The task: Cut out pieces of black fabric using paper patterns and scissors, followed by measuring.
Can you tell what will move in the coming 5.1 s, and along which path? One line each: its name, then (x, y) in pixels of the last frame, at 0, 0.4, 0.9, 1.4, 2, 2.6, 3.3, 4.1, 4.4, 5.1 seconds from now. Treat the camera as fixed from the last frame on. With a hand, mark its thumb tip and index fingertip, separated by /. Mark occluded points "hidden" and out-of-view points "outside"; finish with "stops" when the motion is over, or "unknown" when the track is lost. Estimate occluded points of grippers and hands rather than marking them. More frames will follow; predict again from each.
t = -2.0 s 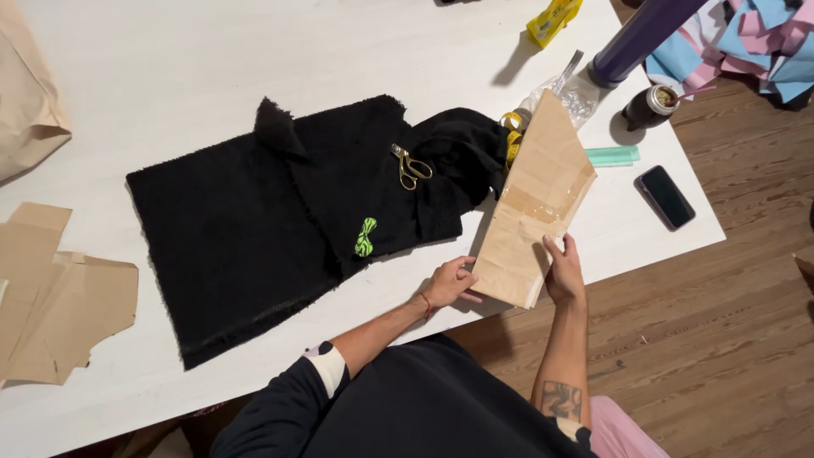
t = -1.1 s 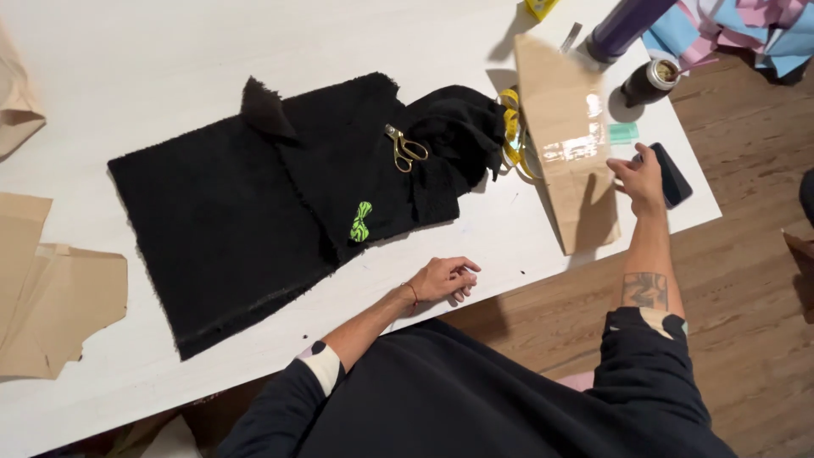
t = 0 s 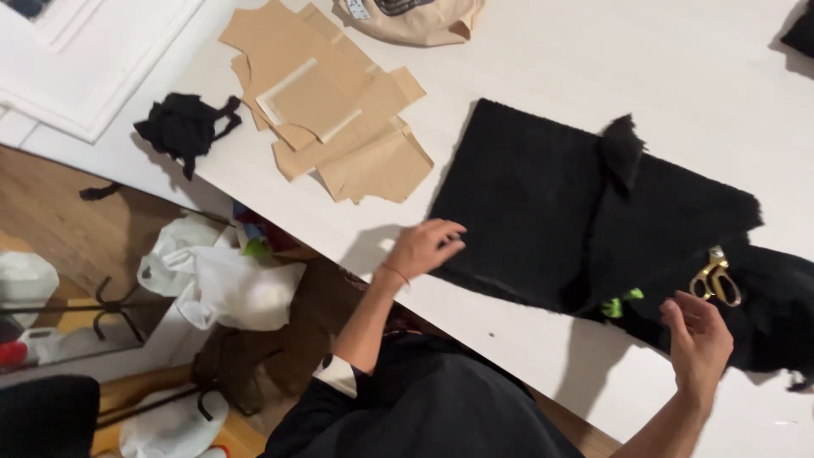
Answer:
large brown paper bodice pattern: (295, 53) (295, 53) (295, 53) (337, 94) (375, 145) (496, 200) (495, 214) (599, 323) (624, 358) (576, 278)
small brown paper pattern with white taped edges: (309, 102) (309, 102) (310, 81) (342, 97) outside (304, 46) stops
left hand: (462, 243)/(462, 230) (327, 134)/(320, 109) (305, 93)/(304, 78) (280, 79)/(286, 65) outside (365, 147)/(367, 125) (468, 176)/(479, 154) (555, 205)/(564, 191) (503, 104)/(511, 81) (485, 151)/(495, 151)
right hand: (672, 300)/(681, 295) (574, 233)/(584, 225) (444, 179)/(449, 170) (356, 99)/(362, 56) (434, 150)/(430, 133) (518, 260)/(526, 252) (521, 305)/(545, 292) (599, 349)/(604, 340) (631, 398)/(629, 385) (561, 298)/(559, 293)

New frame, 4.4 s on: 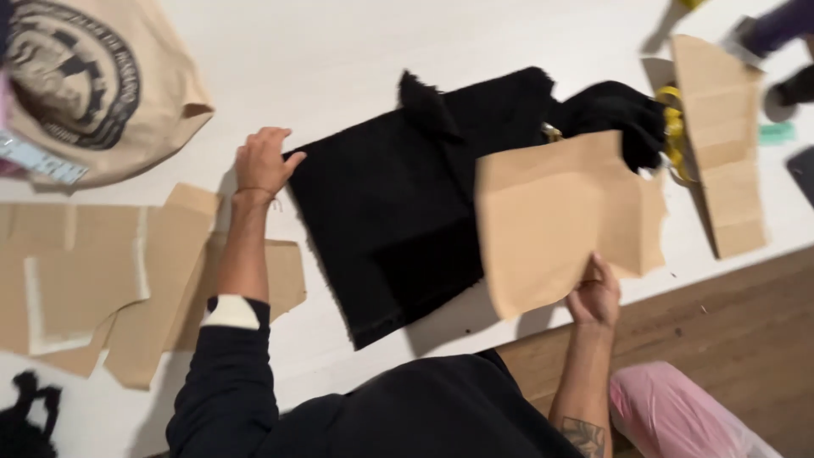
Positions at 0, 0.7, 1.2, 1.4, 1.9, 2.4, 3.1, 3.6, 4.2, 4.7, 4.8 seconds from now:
large brown paper bodice pattern: (566, 219) (471, 201) (442, 213) (445, 218) (444, 202) (410, 163) stops
left hand: (303, 157)/(289, 135) (328, 207)/(335, 197) (333, 256)/(314, 232) (340, 265)/(327, 239) (331, 248)/(321, 222) (309, 213)/(297, 188) (311, 210)/(297, 186) (311, 209)/(297, 185) (333, 201)/(300, 156) (339, 221)/(300, 161) (339, 225)/(299, 165)
right hand: (596, 256)/(586, 248) (489, 242)/(485, 239) (455, 241)/(457, 235) (469, 235)/(473, 230) (508, 209)/(524, 198) (475, 157)/(482, 146) (477, 158)/(486, 144) (475, 160)/(485, 145) (478, 161)/(490, 137) stops

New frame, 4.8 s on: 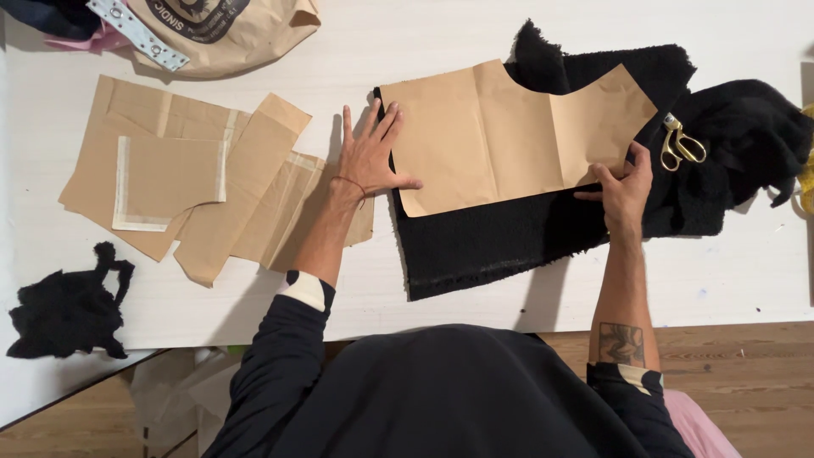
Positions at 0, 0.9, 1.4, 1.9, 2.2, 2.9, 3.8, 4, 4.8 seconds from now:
large brown paper bodice pattern: (511, 140) (511, 138) (510, 151) (516, 158) (530, 209) (526, 273) (551, 271) (565, 272) (513, 244)
left hand: (423, 191)/(398, 111) (416, 178)/(394, 118) (417, 145)/(401, 115) (442, 130)/(442, 125) (460, 272)/(461, 269) (449, 347)/(452, 344) (422, 320)/(420, 308) (420, 316)/(417, 302) (486, 390)/(452, 274)
right hand: (597, 163)/(623, 141) (602, 162)/(645, 135) (452, 242)/(434, 221) (448, 245)/(436, 216) (485, 255)/(482, 249) (565, 306)/(561, 293) (569, 309)/(578, 297) (614, 316)/(623, 306) (522, 295)/(549, 260)

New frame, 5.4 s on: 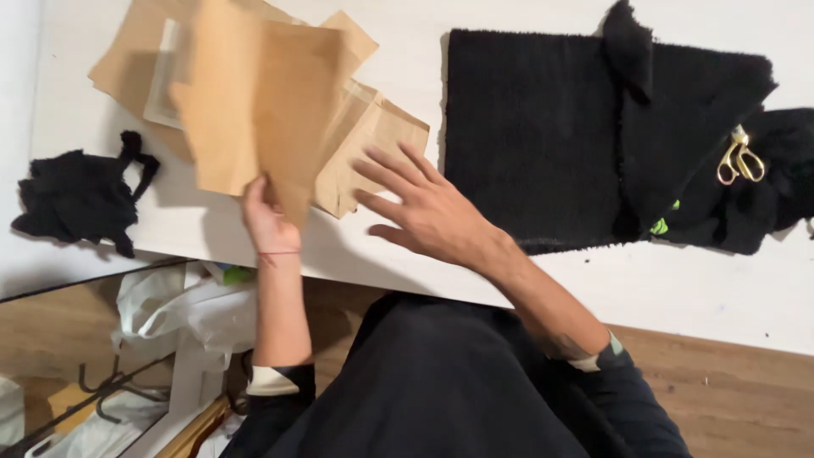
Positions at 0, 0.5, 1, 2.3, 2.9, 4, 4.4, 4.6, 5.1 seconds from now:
large brown paper bodice pattern: (261, 108) (176, 124) (198, 122) stops
large folded black fleece fabric: (604, 142) (604, 142) (604, 142) (604, 142) (604, 142) (603, 176) (586, 158) (588, 130) (615, 135)
gold-handled scissors: (739, 156) (739, 156) (716, 163) (739, 266) (797, 376) (671, 247) (690, 180) (700, 114) (719, 142)
green and black pincushion: (665, 220) (665, 220) (665, 220) (695, 245) (737, 335) (798, 327) stops
left hand: (252, 179)/(259, 165) (214, 190)/(221, 181) (332, 189)/(328, 190) (538, 179)/(548, 142) (543, 174)/(547, 142) (541, 155)/(561, 121) (523, 149)/(531, 100) (526, 150)/(516, 101) (493, 192)/(497, 153)
right hand: (374, 236)/(358, 194) (696, 188)/(697, 173) (697, 183)/(721, 159) (641, 253)/(670, 264) (738, 351)/(766, 366) (605, 247)/(627, 245) (623, 187)/(658, 188) (639, 137)/(677, 126) (645, 155)/(670, 144)

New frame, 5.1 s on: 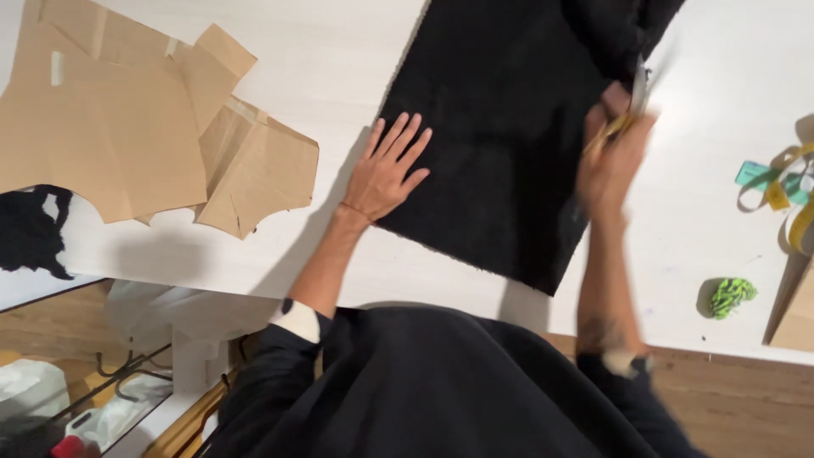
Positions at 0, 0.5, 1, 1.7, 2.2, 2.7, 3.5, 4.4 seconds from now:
large folded black fleece fabric: (521, 108) (529, 140) (526, 146) (525, 145) (521, 150) (538, 157) stops
gold-handled scissors: (633, 108) (568, 233) (576, 237) (559, 225) (650, 275) (607, 288) (605, 274) (603, 277)
left hand: (430, 173)/(429, 129) (426, 187)/(425, 144) (392, 187)/(387, 143) (400, 191)/(394, 147) (439, 235)/(448, 191) stops
right hand: (595, 115)/(624, 99) (552, 224)/(576, 217) (559, 231)/(589, 219) (543, 225)/(577, 209) (606, 261)/(598, 254) (598, 292)/(573, 290) (603, 281)/(570, 279) (600, 288)/(569, 287)

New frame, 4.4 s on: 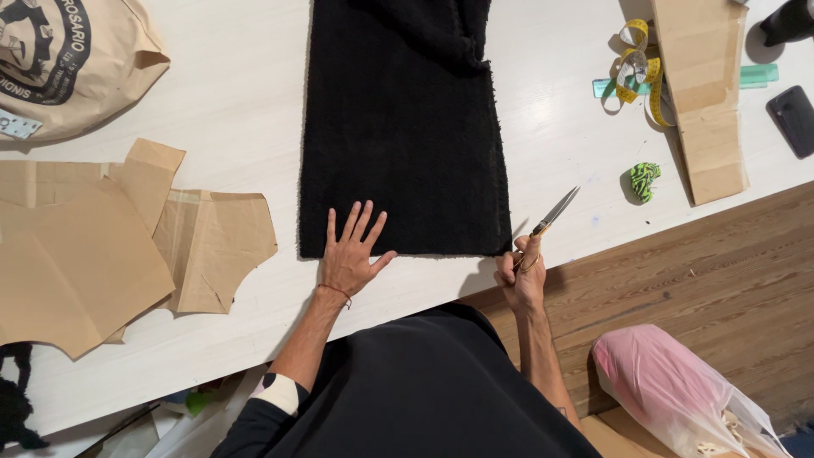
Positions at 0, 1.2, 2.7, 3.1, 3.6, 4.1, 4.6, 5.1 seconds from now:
large folded black fleece fabric: (402, 114) (402, 114) (401, 127) (414, 118) (396, 137) (391, 149) (403, 169) (402, 164)
gold-handled scissors: (539, 229) (525, 250) (480, 247) (520, 262) (507, 257) (525, 257) (500, 118) (509, 131)
left hand: (396, 254)/(384, 214) (398, 252)/(385, 212) (460, 139)/(460, 142) (463, 126)/(464, 121) (471, 133)/(473, 125) (450, 135)/(454, 122) (322, 132)/(305, 142) (342, 145)/(331, 123)
right hand: (541, 238)/(520, 252) (547, 263)/(511, 280) (459, 247)/(484, 249) (471, 255)/(502, 258) (478, 259)/(500, 263) (496, 256)/(514, 260) (474, 128)/(498, 112) (479, 134)/(501, 119)

